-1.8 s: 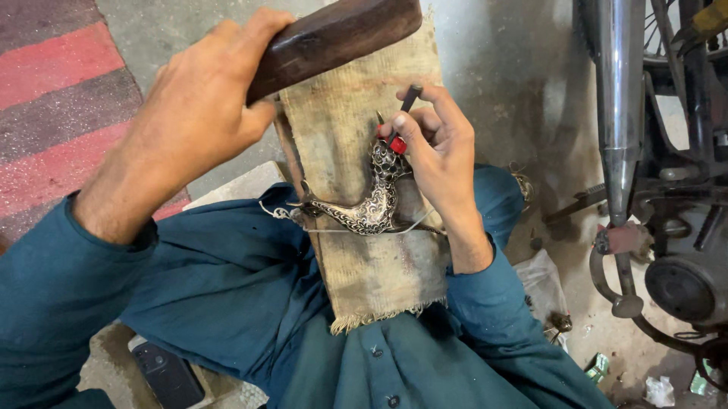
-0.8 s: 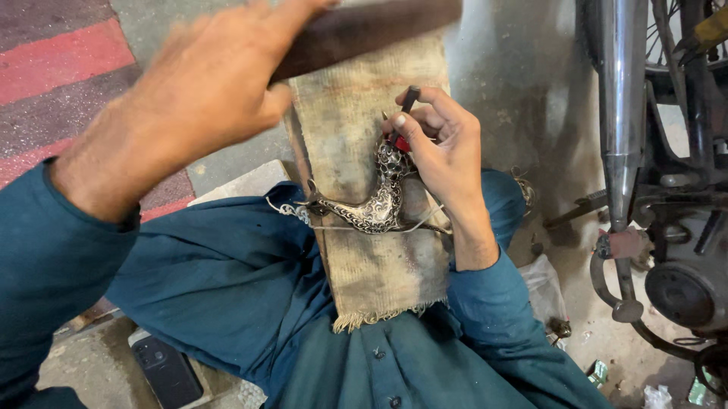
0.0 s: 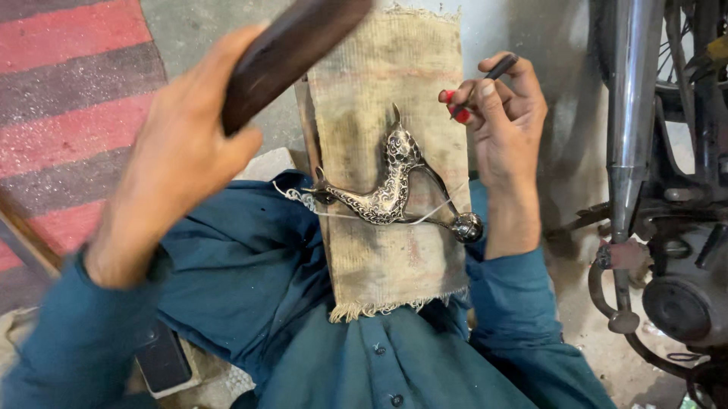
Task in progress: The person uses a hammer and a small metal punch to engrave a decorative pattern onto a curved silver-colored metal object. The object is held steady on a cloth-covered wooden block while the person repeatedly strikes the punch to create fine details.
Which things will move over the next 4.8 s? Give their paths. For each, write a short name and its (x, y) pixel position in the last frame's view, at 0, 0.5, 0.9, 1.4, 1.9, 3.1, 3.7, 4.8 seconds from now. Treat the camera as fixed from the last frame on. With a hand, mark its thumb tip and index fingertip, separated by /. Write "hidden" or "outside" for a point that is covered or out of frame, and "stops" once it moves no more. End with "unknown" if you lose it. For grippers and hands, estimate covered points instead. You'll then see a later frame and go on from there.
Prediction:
dark wooden mallet stick: (271, 70) (237, 206) (284, 181) (285, 175) (291, 160) (277, 154) (261, 142) (266, 219)
small dark metal punch: (482, 83) (379, 130) (383, 139) (382, 134) (383, 133) (385, 137) (376, 130) (458, 120)
left hand: (247, 129)/(247, 41) (273, 237)/(234, 200) (287, 220)/(254, 172) (281, 199)/(272, 142) (292, 200)/(264, 146) (276, 182)/(245, 135) (267, 181)/(249, 131) (283, 256)/(255, 212)
right hand: (474, 79)/(478, 65) (383, 142)/(373, 120) (383, 144)/(375, 118) (383, 140)/(375, 116) (385, 138)/(374, 116) (389, 140)/(375, 117) (377, 135)/(369, 113) (456, 127)/(459, 103)

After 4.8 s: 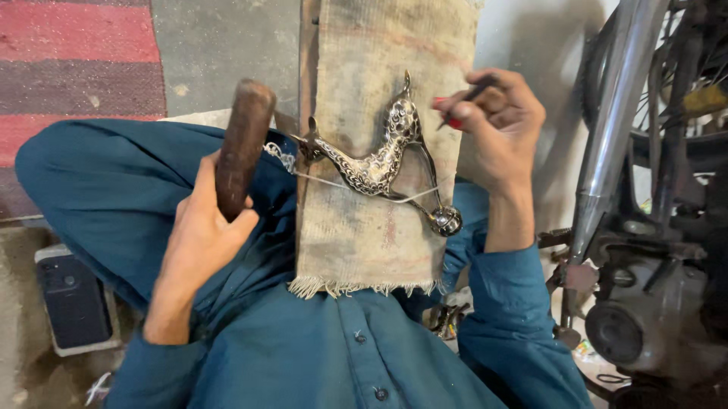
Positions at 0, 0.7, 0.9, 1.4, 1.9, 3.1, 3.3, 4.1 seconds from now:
dark wooden mallet stick: (239, 161) (307, 99) (320, 65) (294, 46) (310, 72) (310, 53) (295, 47) (320, 23)
small dark metal punch: (466, 100) (415, 100) (415, 100) (411, 98) (413, 91) stops
left hand: (250, 207)/(228, 151) (279, 146)/(295, 57) (295, 113)/(320, 22) (287, 67)/outside (284, 123)/(299, 35) (277, 81)/(329, 13) (275, 74)/(327, 8) (293, 61)/outside
right hand: (463, 106)/(472, 82) (412, 101)/(414, 83) (411, 102)/(411, 83) (406, 108)/(410, 82) (409, 96)/(415, 75) (407, 99)/(410, 72) stops

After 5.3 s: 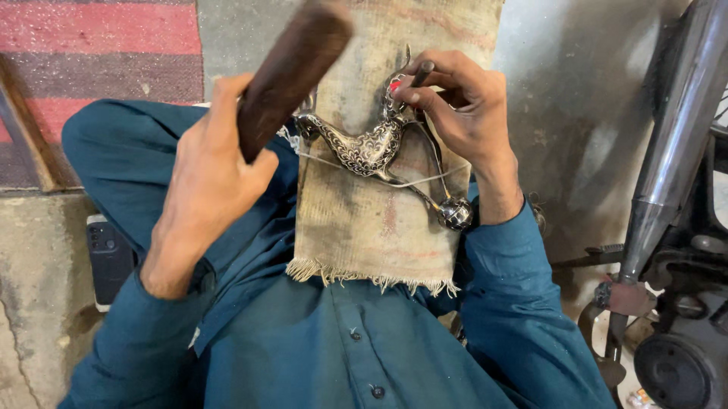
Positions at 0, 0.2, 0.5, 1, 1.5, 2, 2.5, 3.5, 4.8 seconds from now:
dark wooden mallet stick: (276, 93) (285, 77) (283, 81) (307, 62) (282, 75) (281, 64) (307, 48) (308, 57) (299, 55)
left hand: (267, 144)/(250, 77) (255, 123)/(268, 40) (262, 93)/(305, 31) (271, 95)/(297, 19) (265, 74)/(306, 19) (267, 59)/(308, 13) (274, 81)/outside (261, 85)/(294, 4) (280, 109)/(277, 22)

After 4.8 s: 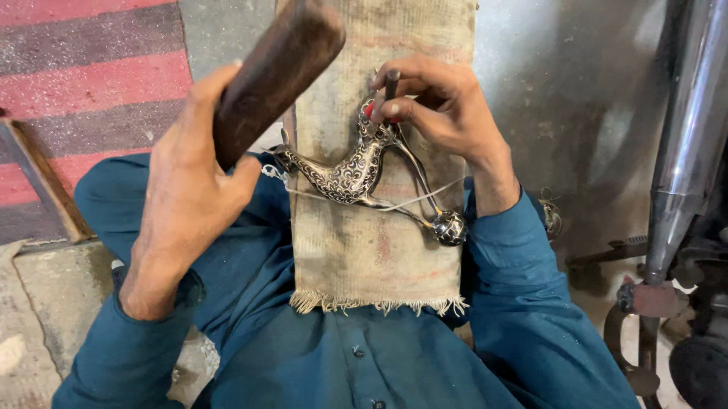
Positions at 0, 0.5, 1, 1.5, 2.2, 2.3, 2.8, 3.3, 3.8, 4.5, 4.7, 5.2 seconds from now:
dark wooden mallet stick: (259, 100) (262, 88) (266, 73) (255, 52) (270, 64) (294, 48) (285, 49) (253, 50) (223, 75) (142, 317) (118, 386) (118, 386)
engraved silver deer figurine: (354, 177) (354, 177) (354, 177) (354, 177) (354, 177) (354, 177) (354, 177) (354, 177) (354, 177) (354, 177) (351, 177) (352, 142)
left hand: (251, 152)/(228, 75) (230, 108)/(259, 36) (239, 132)/(226, 50) (240, 114)/(209, 1) (227, 84)/(264, 29) (233, 95)/(259, 18) (236, 109)/(260, 14) (217, 77)/(258, 13) (199, 117)/(223, 42) (255, 259)/(257, 237) (317, 204)/(317, 179) (345, 114)/(345, 64)
right hand: (387, 108)/(380, 80) (385, 117)/(376, 97) (384, 103)/(381, 73) (381, 108)/(378, 80) (381, 106)/(375, 80) (380, 105)/(375, 78) (379, 107)/(373, 79) (380, 107)/(371, 81) (402, 90)/(398, 65) (488, 213)/(482, 208) (463, 233)/(465, 205) (330, 281)/(353, 243)

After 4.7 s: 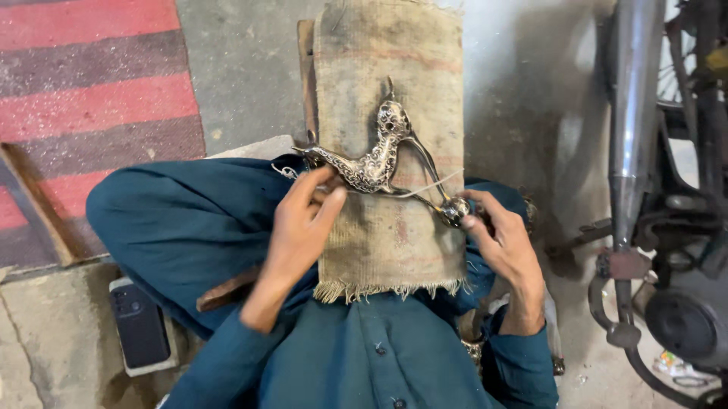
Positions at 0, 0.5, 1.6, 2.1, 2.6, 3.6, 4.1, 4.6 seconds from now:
dark wooden mallet stick: (231, 289) (231, 289) (276, 240) (253, 259) (286, 143) (424, 51) (324, 133) (353, 146)
small dark metal punch: hidden hidden (440, 125) (418, 126) (415, 124) (402, 136) (417, 135) (411, 133)
engraved silver deer figurine: (374, 168) (381, 133) (377, 138) stops
left hand: (342, 196)/(339, 176) (368, 114)/(366, 74) (270, 256)/(259, 248) (244, 279)/(233, 254) (274, 196)/(260, 142) (310, 131)/(347, 51) (292, 194)/(283, 122) (310, 195)/(309, 121)
right hand: (465, 218)/(464, 195) (357, 266)/(373, 230) (438, 128)/(441, 107) (415, 132)/(418, 114) (412, 130)/(416, 112) (402, 144)/(404, 119) (410, 141)/(416, 123) (409, 138)/(412, 121)

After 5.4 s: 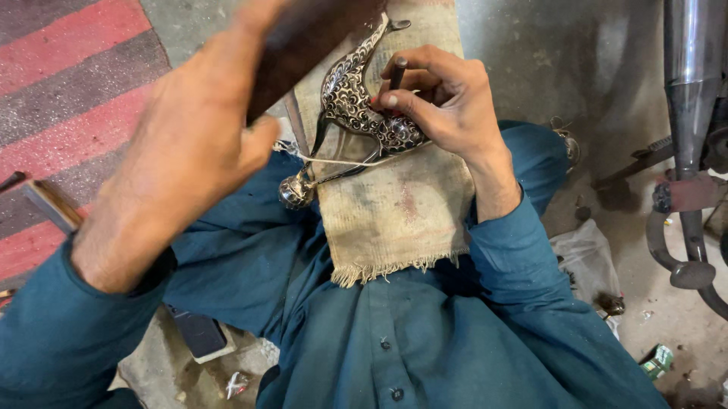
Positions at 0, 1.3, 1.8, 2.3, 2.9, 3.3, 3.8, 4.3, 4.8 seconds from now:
dark wooden mallet stick: (290, 57) (286, 41) (233, 52) (237, 43) (289, 28) (282, 12) (248, 52) (231, 55) (264, 157)
small dark metal punch: (394, 85) (392, 91) (391, 93) (394, 84) (394, 85) (395, 88) (395, 89) (427, 67) (385, 106)
left hand: (269, 112)/outside (251, 81)/outside (226, 58)/(282, 3) (224, 60)/outside (255, 83)/outside (254, 64)/outside (237, 78)/outside (232, 119)/(202, 10) (279, 198)/(237, 139)
right hand: (386, 97)/(387, 69) (387, 101)/(386, 76) (390, 101)/(385, 76) (391, 95)/(384, 66) (390, 93)/(389, 64) (393, 100)/(389, 75) (392, 98)/(388, 68) (421, 70)/(419, 51) (388, 110)/(374, 86)

